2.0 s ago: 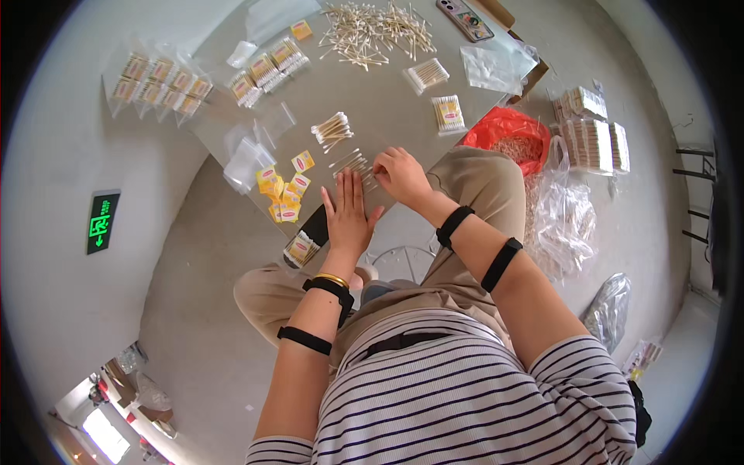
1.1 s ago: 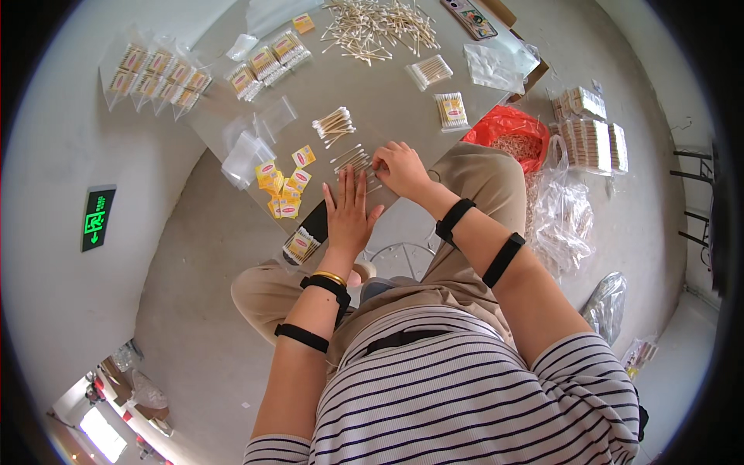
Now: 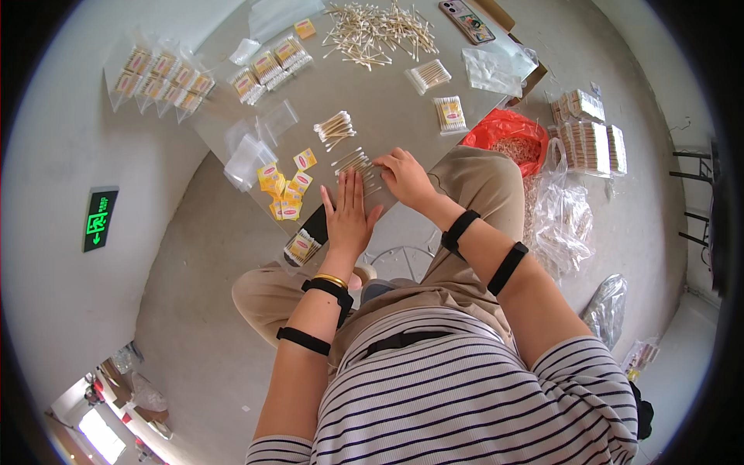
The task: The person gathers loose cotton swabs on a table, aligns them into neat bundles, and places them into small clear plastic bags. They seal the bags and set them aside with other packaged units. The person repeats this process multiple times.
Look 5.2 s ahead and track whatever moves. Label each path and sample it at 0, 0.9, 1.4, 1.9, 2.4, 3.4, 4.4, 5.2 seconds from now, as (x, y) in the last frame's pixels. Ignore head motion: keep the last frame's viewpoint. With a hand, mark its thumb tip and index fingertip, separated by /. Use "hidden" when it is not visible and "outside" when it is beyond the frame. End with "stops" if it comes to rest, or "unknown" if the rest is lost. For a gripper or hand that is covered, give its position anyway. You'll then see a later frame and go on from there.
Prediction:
right hand: (386, 174)/(375, 162) (359, 199)/(356, 149) (373, 171)/(372, 135) (374, 192)/(370, 152) (356, 197)/(353, 155) (375, 199)/(364, 186) (372, 194)/(361, 182) (367, 181)/(356, 171)

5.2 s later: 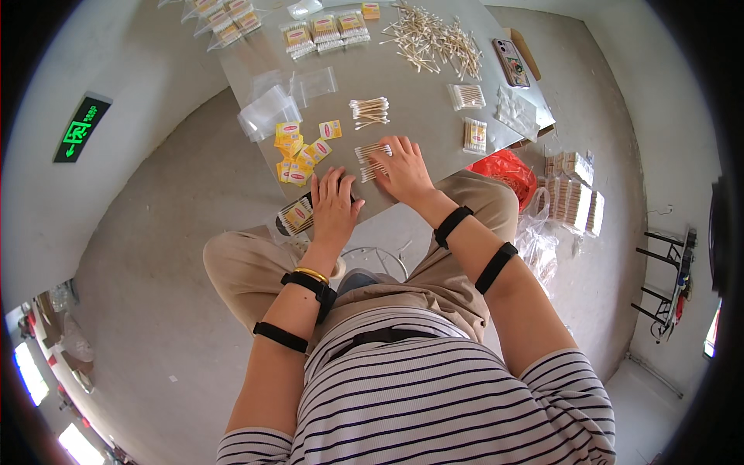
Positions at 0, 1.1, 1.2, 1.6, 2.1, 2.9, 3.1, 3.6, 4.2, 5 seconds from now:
row of cotton swabs: (373, 162) (370, 163) (370, 163) (377, 164) (366, 172) (352, 179) (348, 180) (322, 203) (319, 204) hidden
left hand: (360, 203)/(352, 178) (363, 202)/(352, 172) (365, 201)/(354, 170) (382, 181)/(362, 145) (381, 189)/(347, 155) (270, 213)/(257, 211) (276, 203)/(277, 211) (271, 203)/(293, 210) (262, 212)/(285, 216) (279, 211)/(289, 220)
right hand: (379, 172)/(373, 158) (379, 160)/(370, 145) (380, 159)/(371, 145) (391, 175)/(392, 139) (365, 190)/(372, 146) unknown

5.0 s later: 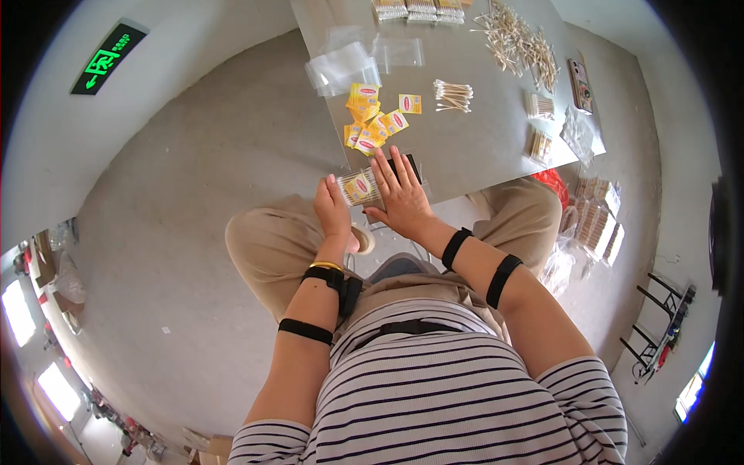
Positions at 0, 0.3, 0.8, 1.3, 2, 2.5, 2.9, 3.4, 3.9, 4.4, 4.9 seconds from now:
clear swab bag with yellow label: (359, 186) (358, 185) (358, 185) (353, 186) (346, 189) (343, 190) (343, 188) (340, 188) (337, 189) (345, 188) (356, 186)
black card: (398, 171) (399, 170) (396, 175) (399, 175) (397, 173) (393, 175) (393, 174) (390, 175) (392, 175) (419, 169) (419, 169)
left hand: (329, 176)/(336, 187) (326, 175)/(335, 184) (337, 163)/(334, 175) (324, 165)/(331, 179) (318, 167)/(324, 178) (316, 168)/(323, 178) (318, 168)/(324, 179) (318, 167)/(323, 179) (315, 167)/(321, 178) (384, 157)/(372, 144) (423, 172)/(415, 157)
right hand: (365, 211)/(375, 159) (368, 206)/(375, 158) (389, 192)/(388, 157) (384, 181)/(374, 173) (383, 184)/(371, 180) (383, 186)/(371, 184) (385, 187)/(371, 186) (387, 189)/(373, 190) (398, 181)/(388, 177) (451, 115)/(448, 95) (445, 108)/(447, 96)

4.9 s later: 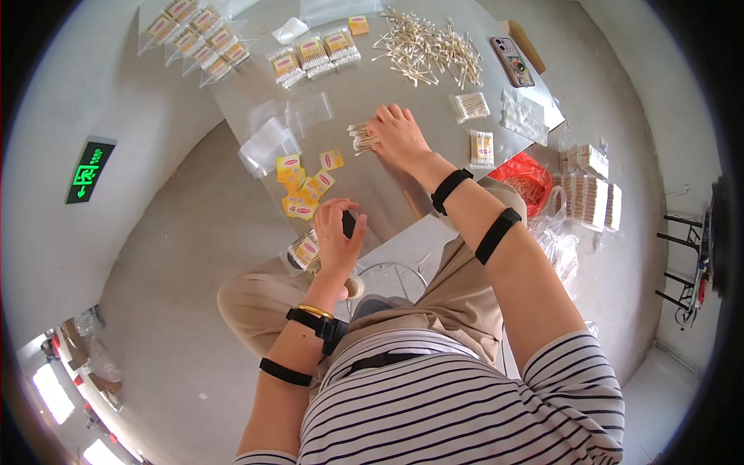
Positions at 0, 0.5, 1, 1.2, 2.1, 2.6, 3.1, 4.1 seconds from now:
row of cotton swabs: (366, 142) (370, 145) (384, 170) (387, 169) (380, 169) (376, 163) stops
left hand: (363, 218)/(352, 207) (374, 185)/(365, 169) (386, 197)/(373, 163) (397, 199)/(376, 160) (392, 194)/(370, 155) (389, 168)/(358, 137) (391, 191)/(371, 156) (364, 164)/(362, 158)
right hand: (376, 146)/(373, 134) (379, 152)/(378, 143) (391, 184)/(386, 160) (403, 191)/(405, 156) (387, 190)/(400, 155) stops

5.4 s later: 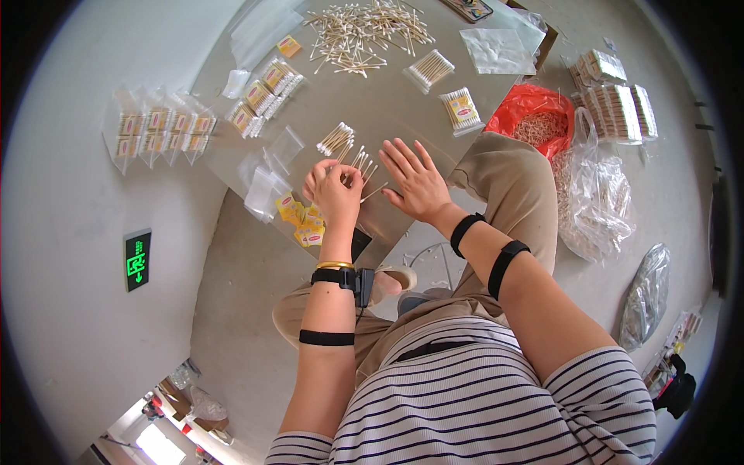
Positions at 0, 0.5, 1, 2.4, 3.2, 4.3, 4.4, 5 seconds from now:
small bunch of cotton swabs: hidden hidden hidden (340, 139) (358, 150) (361, 160) stops
left hand: (357, 175)/(352, 175) (352, 173)/(349, 173) (356, 170)/(352, 165) (346, 159)/(335, 144) (352, 160)/(349, 156) (352, 167)/(350, 162) (351, 169)/(349, 164) (346, 166)/(343, 166)

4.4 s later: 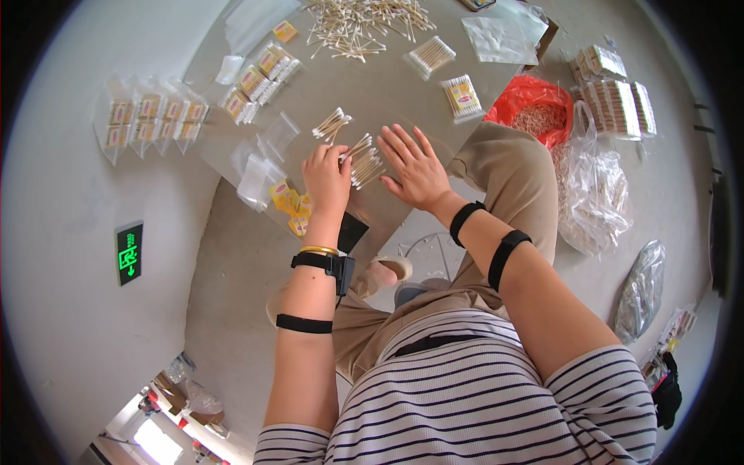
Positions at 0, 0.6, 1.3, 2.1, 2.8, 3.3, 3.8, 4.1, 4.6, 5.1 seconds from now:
left hand: (347, 156)/(345, 151) (342, 153)/(338, 153) (349, 142)/(347, 140) (367, 184)/(329, 162) (376, 182)/(335, 158) (378, 188)/(345, 158) (364, 186)/(330, 162) (358, 183)/(334, 167) (358, 185)/(340, 168) (357, 188)/(341, 170)

